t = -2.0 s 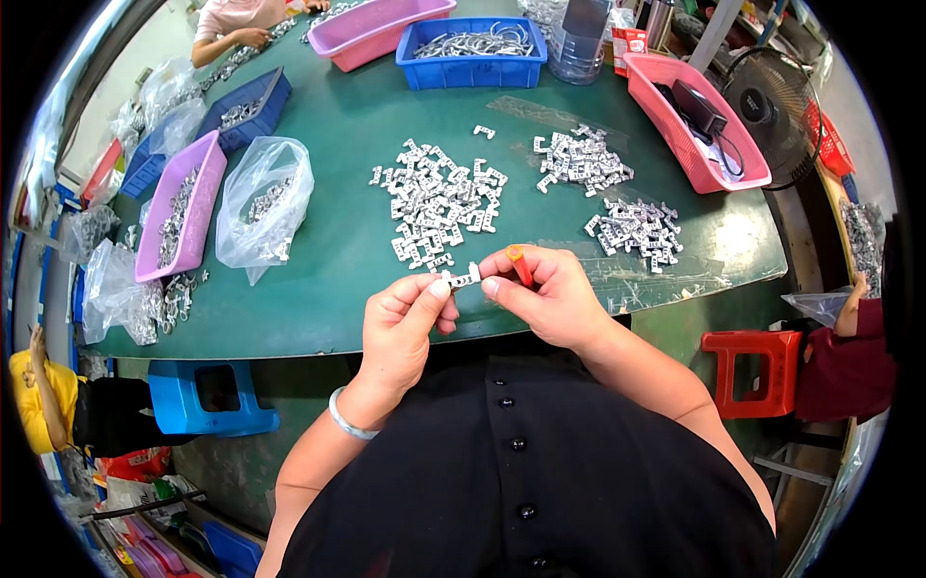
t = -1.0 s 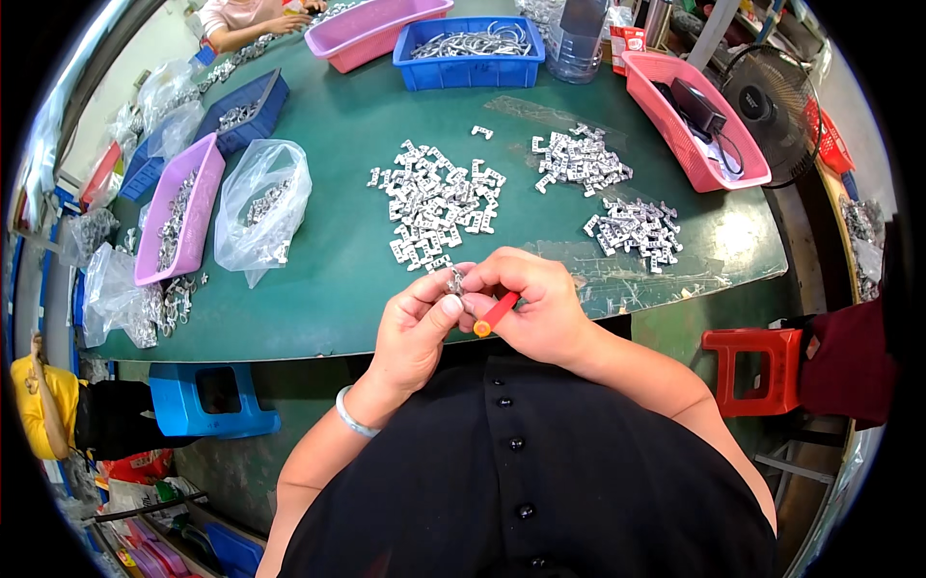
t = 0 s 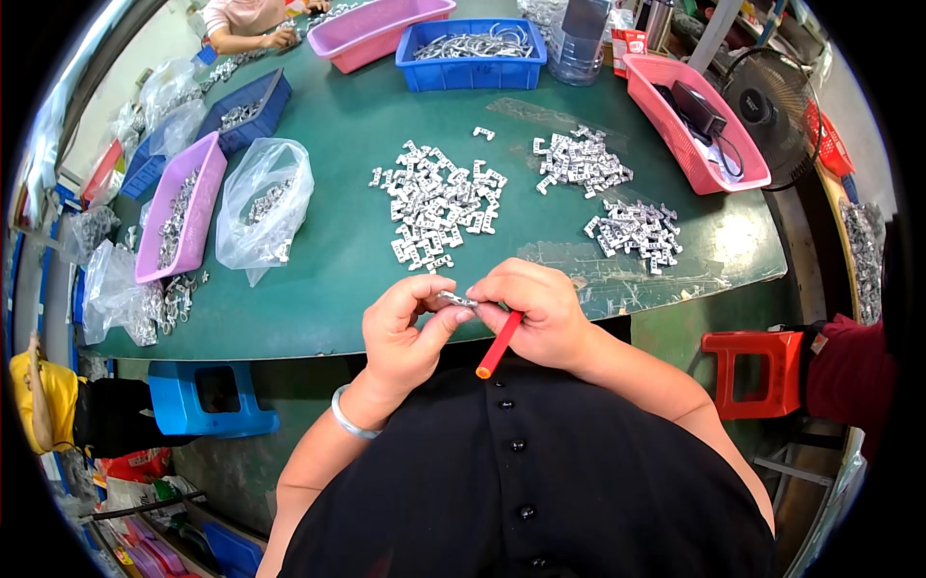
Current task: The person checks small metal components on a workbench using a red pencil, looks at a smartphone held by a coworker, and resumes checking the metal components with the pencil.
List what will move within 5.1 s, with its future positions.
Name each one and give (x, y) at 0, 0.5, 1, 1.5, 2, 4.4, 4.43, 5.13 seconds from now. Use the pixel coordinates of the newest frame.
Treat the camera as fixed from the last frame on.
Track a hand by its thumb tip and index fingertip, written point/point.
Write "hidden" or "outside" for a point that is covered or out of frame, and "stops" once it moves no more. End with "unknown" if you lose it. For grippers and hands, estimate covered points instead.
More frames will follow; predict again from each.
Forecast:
red pencil: (506, 332) (523, 336) (564, 320) (642, 222) (483, 198) (524, 227) (525, 230) (508, 266)
small metal bracket: (457, 299) (471, 310) (525, 281) hidden hidden hidden hidden hidden
left hand: (465, 312)/(451, 278) (472, 311)/(463, 302) (493, 314)/(488, 285) (438, 283)/(435, 266) (427, 292)/(424, 276) (439, 250)/(442, 234) (442, 252)/(443, 232) (452, 258)/(452, 231)
right hand: (481, 304)/(479, 294) (493, 308)/(483, 293) (558, 287)/(552, 271) (644, 224)/(638, 208) (497, 197)/(492, 191) (479, 245)/(476, 238) (480, 246)/(478, 237) (471, 252)/(468, 242)

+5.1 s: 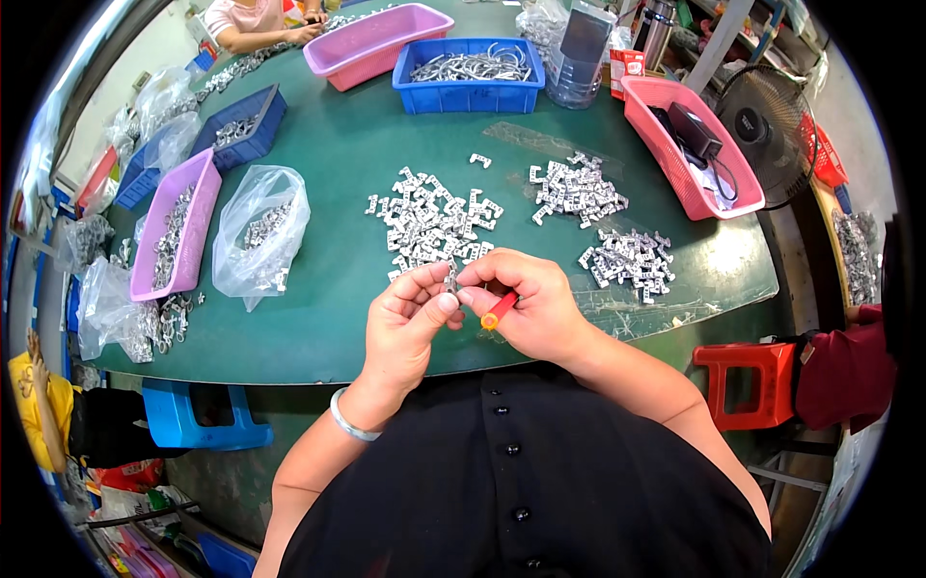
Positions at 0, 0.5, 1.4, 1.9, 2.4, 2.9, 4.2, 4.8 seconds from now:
red pencil: (503, 305) (512, 299) (504, 276) (596, 278) (567, 298) (562, 312) stops
small metal bracket: (451, 280) (449, 281) (455, 297) (452, 300) stops
left hand: (449, 295)/(448, 267) (429, 292)/(450, 277) (453, 300)/(468, 291) (451, 304)/(462, 299) (453, 308)/(465, 299) (452, 309)/(464, 297) (458, 311)/(468, 305) (454, 309)/(466, 305)
right hand: (467, 291)/(465, 281) (476, 293)/(472, 273) (475, 291)/(473, 285) (602, 262)/(537, 257) (530, 314)/(527, 293) (513, 326)/(522, 310) (501, 310)/(509, 306) (505, 310)/(513, 306)

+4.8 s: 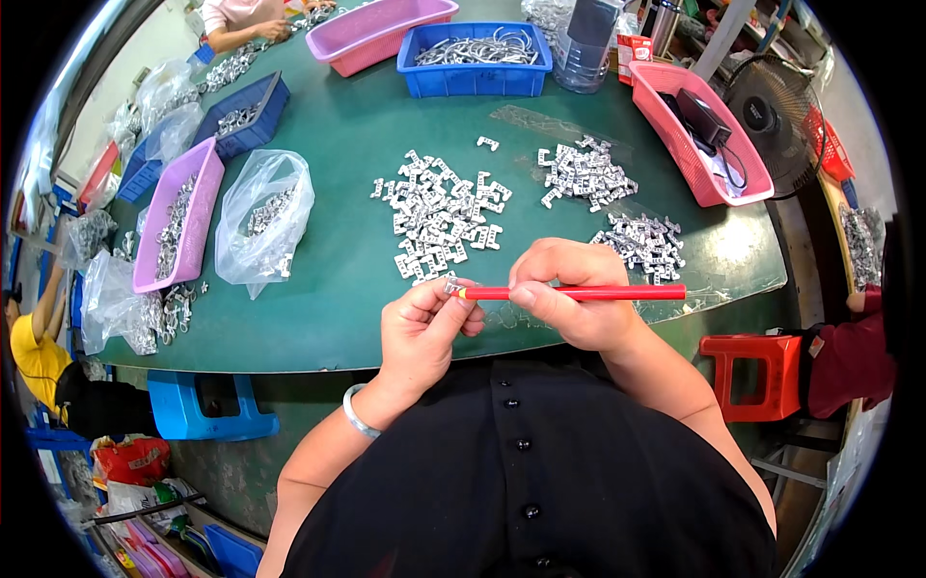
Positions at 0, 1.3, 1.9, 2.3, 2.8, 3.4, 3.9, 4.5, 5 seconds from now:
red pencil: (569, 293) (568, 289) (572, 295) (567, 298) (572, 300) (569, 304) (601, 264) (541, 281) (520, 289)
left hand: (462, 293)/(474, 289) (467, 293)/(475, 289) (464, 293)/(473, 292) (465, 293)/(477, 293) (465, 296)/(474, 295) (466, 296)/(475, 296) (451, 287)/(463, 277) stops
right hand: (516, 294)/(524, 289) (515, 285)/(524, 285) (522, 288)/(530, 289) (514, 294)/(522, 290) (518, 295)/(532, 294) (513, 300)/(524, 296) (588, 248)/(553, 238) (493, 289)/(493, 263) (487, 295)/(485, 278)

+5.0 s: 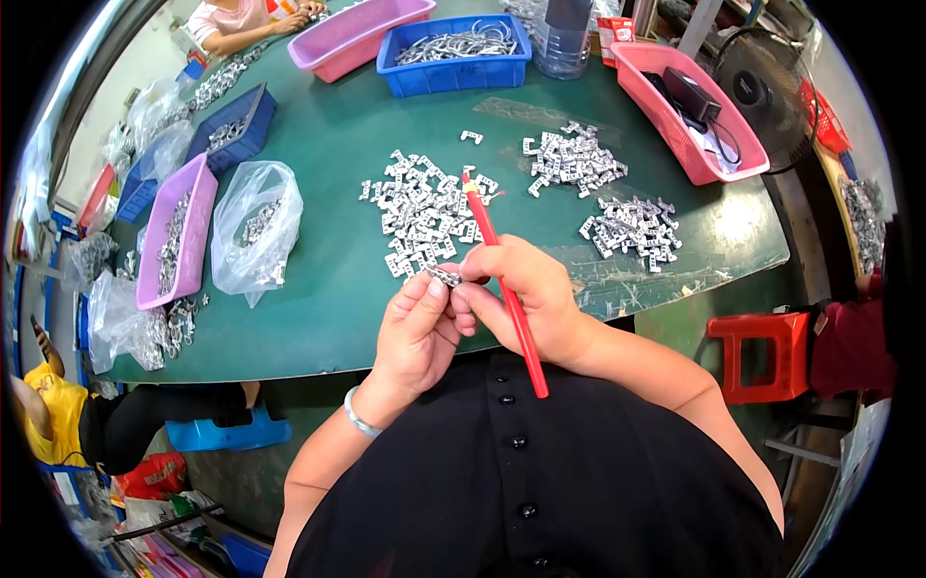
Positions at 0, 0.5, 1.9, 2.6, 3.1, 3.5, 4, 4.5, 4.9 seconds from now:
red pencil: (505, 280) (497, 289) (491, 206) (492, 278) (527, 277) (532, 275) (531, 275) (518, 284) (512, 286)
left hand: (433, 281)/(456, 269) (439, 281)/(453, 291) (438, 304)/(449, 292) (439, 276)/(462, 275) (438, 291)/(454, 280) (433, 290)/(454, 280) (437, 287)/(453, 283) (436, 285)/(444, 274) (441, 288)/(455, 275)
right hand: (473, 288)/(468, 272) (465, 295)/(463, 277) (489, 201)/(479, 191) (488, 290)/(471, 275) (491, 288)/(491, 257) (488, 281)/(492, 251) (486, 278)/(491, 250) (479, 290)/(485, 263) (474, 295)/(482, 269)

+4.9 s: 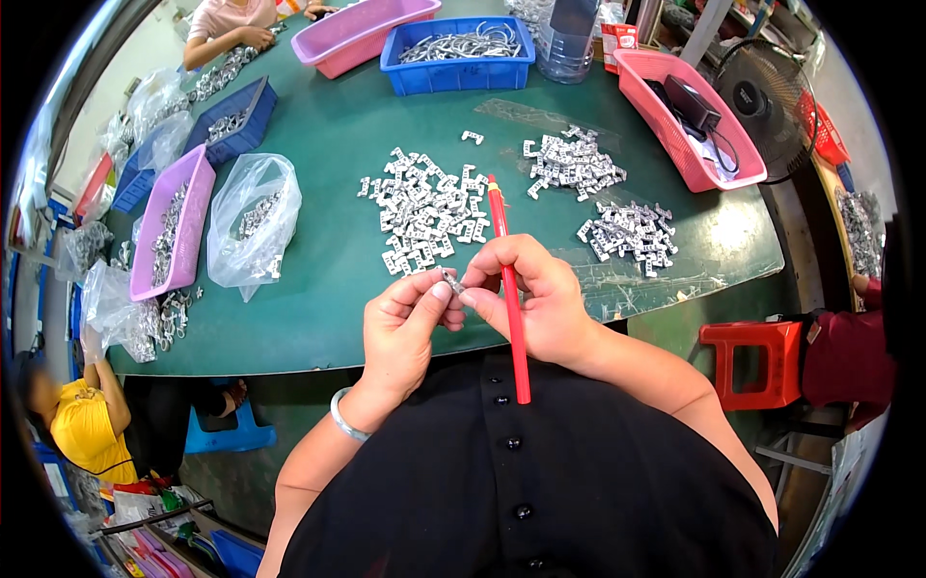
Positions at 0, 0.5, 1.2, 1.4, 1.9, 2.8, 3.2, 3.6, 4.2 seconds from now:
left hand: (439, 286)/(453, 274) (464, 308)/(457, 300) (453, 300)/(442, 267) (456, 293)/(459, 262) (413, 275)/(456, 271) (412, 273)/(457, 275) (422, 276)/(462, 282) (412, 275)/(445, 285) (432, 284)/(451, 288)

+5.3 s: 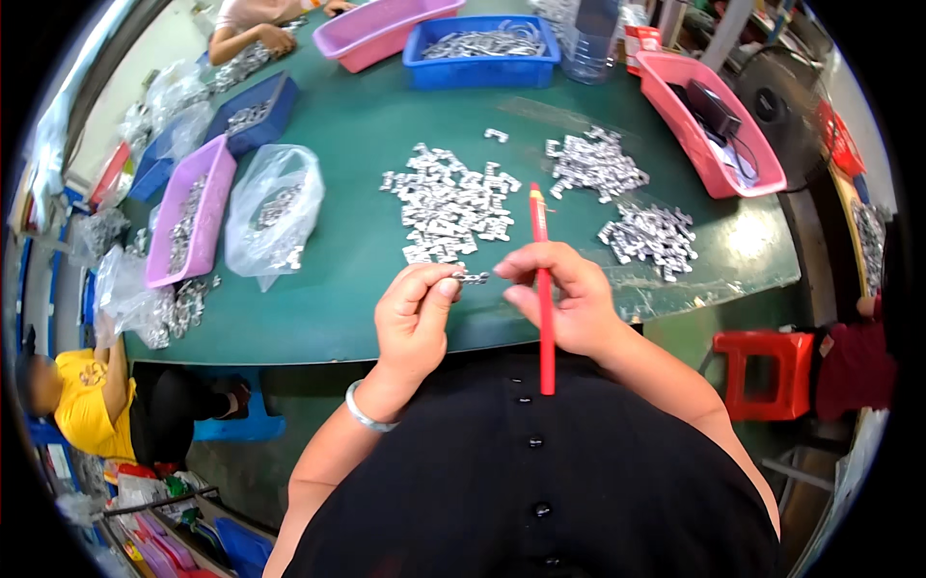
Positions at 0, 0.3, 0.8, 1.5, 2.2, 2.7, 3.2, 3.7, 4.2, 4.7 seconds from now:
red pencil: (544, 286) (569, 285) (563, 270) (480, 259) (448, 240) (448, 238) (449, 239) (446, 241) (443, 244) (442, 248)
left hand: (445, 278)/(455, 270) (270, 201)/(265, 191) (421, 267)/(410, 243) (403, 282)/(386, 273) (403, 281)/(398, 276) (404, 284)/(401, 278) stops
right hand: (509, 294)/(512, 264) (537, 279)/(540, 262) (534, 270)/(534, 256) (456, 257)/(448, 245) (432, 242)/(418, 229) (431, 240)/(418, 228) (433, 240)/(423, 227) (429, 242)/(417, 230) stops

